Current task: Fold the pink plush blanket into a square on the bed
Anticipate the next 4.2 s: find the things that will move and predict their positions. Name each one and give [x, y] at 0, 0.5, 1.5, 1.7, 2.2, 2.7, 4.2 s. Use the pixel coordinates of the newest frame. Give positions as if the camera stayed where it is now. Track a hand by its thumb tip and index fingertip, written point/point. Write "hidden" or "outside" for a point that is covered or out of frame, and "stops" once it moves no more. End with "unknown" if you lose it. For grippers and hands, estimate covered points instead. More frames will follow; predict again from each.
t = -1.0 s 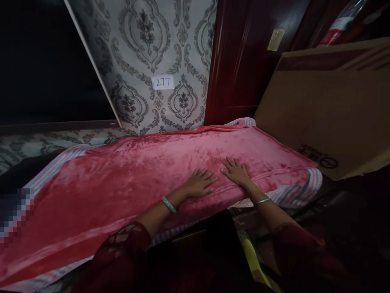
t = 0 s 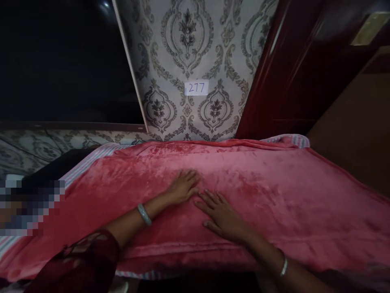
left hand: [196, 187]/[199, 175] [181, 171]/[178, 161] [207, 166]/[209, 159] [208, 166]/[210, 159] [216, 176]/[212, 166] [216, 175]/[213, 165] [132, 170]/[130, 163]
right hand: [202, 224]/[194, 203] [202, 224]/[194, 204] [203, 218]/[194, 197] [207, 213]/[199, 197] [222, 170]/[220, 162] [238, 173]/[238, 163] [140, 178]/[144, 165]

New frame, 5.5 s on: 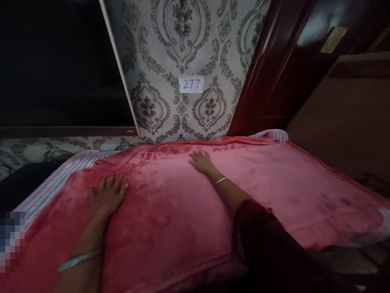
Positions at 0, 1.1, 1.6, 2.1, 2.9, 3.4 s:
left hand: [125, 184]/[120, 175] [164, 220]/[163, 199] [97, 194]/[99, 182] [95, 191]/[96, 179] [100, 205]/[103, 192] [106, 212]/[106, 197]

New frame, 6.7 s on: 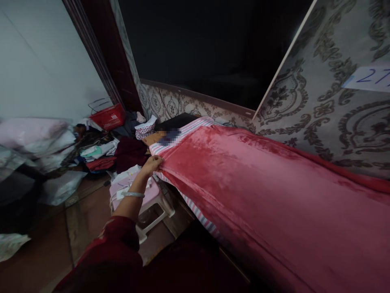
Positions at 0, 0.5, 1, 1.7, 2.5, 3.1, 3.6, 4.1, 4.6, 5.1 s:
pink plush blanket: [280, 212] [302, 220] [334, 246] [355, 262] [362, 264] [346, 261] [353, 262] [346, 254] [302, 214] [293, 206]
left hand: [167, 159]/[162, 160] [172, 150]/[170, 149] [263, 162]/[260, 161] [281, 226]/[287, 226] [307, 249]/[312, 247] [309, 265]/[318, 257] [308, 264]/[325, 257] [243, 190]/[241, 175] [231, 207]/[233, 184] [241, 216]/[256, 194]

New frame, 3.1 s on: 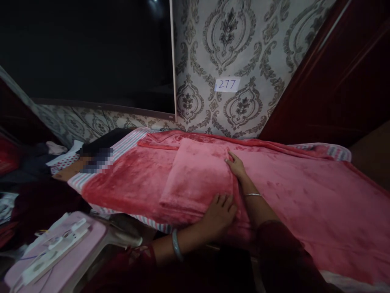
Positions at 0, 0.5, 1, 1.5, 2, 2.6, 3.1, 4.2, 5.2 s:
pink plush blanket: [250, 199] [252, 198] [241, 195] [216, 182] [209, 178] [165, 177] [171, 174] [203, 176] [203, 176]
left hand: [231, 216]/[235, 206] [231, 216]/[238, 204] [176, 186]/[174, 174] [174, 206]/[173, 184] [178, 209]/[184, 184] [111, 179]/[110, 165] [107, 184]/[105, 177] [165, 187]/[166, 172] [148, 152]/[147, 151]
right hand: [225, 160]/[226, 151] [224, 163]/[226, 153] [218, 156]/[216, 145] [199, 153]/[194, 144] [199, 152]/[198, 150] [175, 128]/[176, 125] [163, 140]/[164, 136] [177, 157]/[181, 149] [178, 152]/[182, 146]

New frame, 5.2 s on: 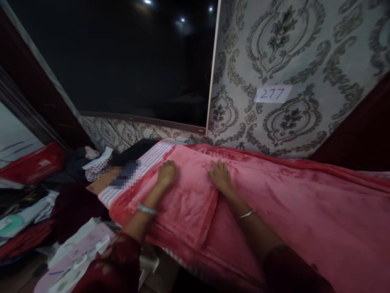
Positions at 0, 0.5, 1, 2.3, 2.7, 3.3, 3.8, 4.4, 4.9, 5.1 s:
pink plush blanket: [250, 213] [250, 213] [250, 213] [250, 213] [250, 213] [250, 213] [250, 213] [250, 213] [261, 215] [262, 213]
left hand: [177, 168]/[175, 166] [170, 162]/[166, 163] [177, 152]/[173, 155] [157, 176]/[152, 179] [173, 170]/[169, 164] [224, 164]/[224, 158] [224, 161]/[225, 154] [272, 198]/[275, 186] [293, 217]/[296, 201] [324, 214]/[323, 195]
right hand: [209, 170]/[213, 162] [207, 174]/[211, 165] [207, 173]/[212, 164] [207, 172]/[212, 164] [210, 168]/[214, 160] [249, 190]/[247, 179] outside outside outside outside

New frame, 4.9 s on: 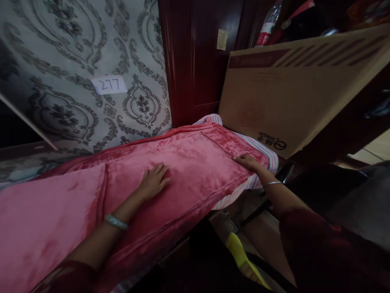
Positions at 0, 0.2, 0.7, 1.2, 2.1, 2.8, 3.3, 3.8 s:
pink plush blanket: [134, 199] [136, 196] [137, 197] [133, 201] [116, 219] [110, 222] [107, 217] [106, 214]
left hand: [168, 178]/[168, 166] [180, 164]/[178, 153] [182, 168]/[181, 159] [149, 165]/[152, 168] unknown
right hand: [234, 158]/[236, 162] [233, 160]/[236, 164] [235, 163]/[237, 164] [189, 156]/[188, 155] [135, 238]/[114, 222] [121, 250]/[108, 249] [132, 245]/[121, 236] [199, 205]/[200, 189]

